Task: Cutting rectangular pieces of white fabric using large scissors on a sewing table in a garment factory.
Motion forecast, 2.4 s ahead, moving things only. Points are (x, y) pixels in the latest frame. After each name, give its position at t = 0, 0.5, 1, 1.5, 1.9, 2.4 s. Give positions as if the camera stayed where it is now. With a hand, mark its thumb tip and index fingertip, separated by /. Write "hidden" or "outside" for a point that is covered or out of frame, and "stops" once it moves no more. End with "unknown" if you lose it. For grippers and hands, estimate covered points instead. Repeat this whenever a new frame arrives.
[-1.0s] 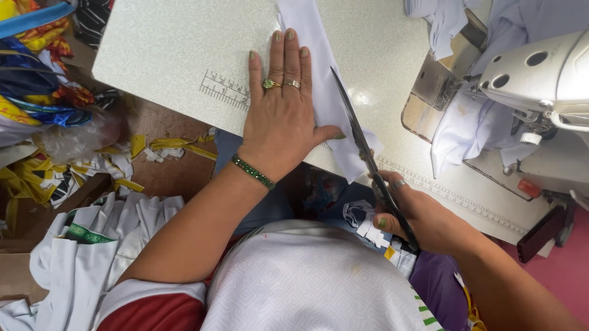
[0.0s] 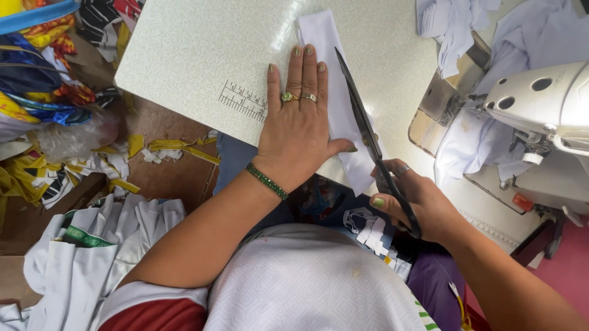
large black scissors: (371, 143) (367, 125) (362, 105) (359, 94) (409, 112) (510, 229)
small white fabric offcut: hidden hidden hidden hidden (385, 161) (417, 208)
left hand: (355, 145)/(323, 61) (356, 145)/(322, 59) (351, 122)/(318, 34) (353, 122)/(318, 34) (356, 111)/(335, 32) (433, 280)/(420, 229)
right hand: (370, 196)/(371, 177) (358, 176)/(369, 155) (355, 168)/(370, 134) (355, 155)/(373, 119) (417, 178)/(423, 143) (496, 253)/(499, 244)

